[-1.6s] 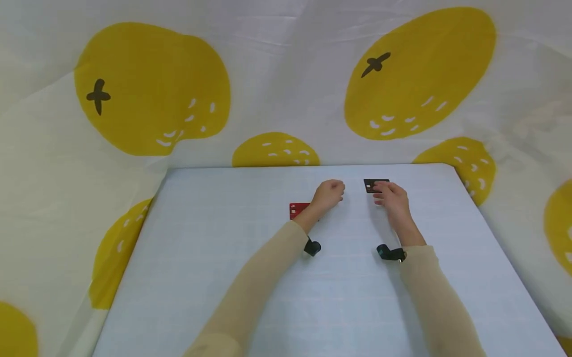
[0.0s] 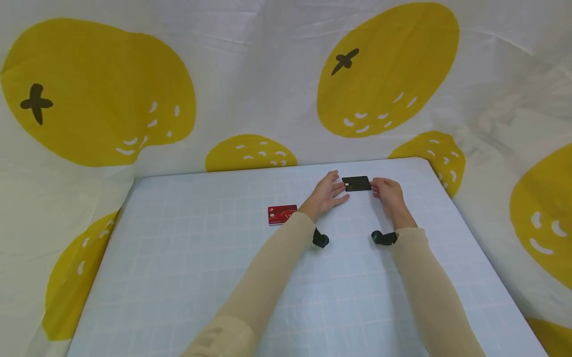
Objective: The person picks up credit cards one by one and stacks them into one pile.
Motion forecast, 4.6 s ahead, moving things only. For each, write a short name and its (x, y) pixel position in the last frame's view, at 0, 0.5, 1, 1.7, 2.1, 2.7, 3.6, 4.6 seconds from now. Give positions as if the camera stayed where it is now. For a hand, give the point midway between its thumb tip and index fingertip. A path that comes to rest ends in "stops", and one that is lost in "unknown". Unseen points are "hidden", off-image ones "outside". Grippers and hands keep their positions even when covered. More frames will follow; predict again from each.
black credit card: (357, 183) (358, 184) (356, 189) (340, 192) (320, 194) (298, 204) (281, 211) (281, 214)
left hand: (339, 173) (339, 174) (339, 179) (323, 187) (304, 190) (279, 199) (262, 209) (261, 212)
right hand: (376, 179) (377, 178) (375, 186) (359, 190) (338, 195) (315, 205) (300, 213) (298, 215)

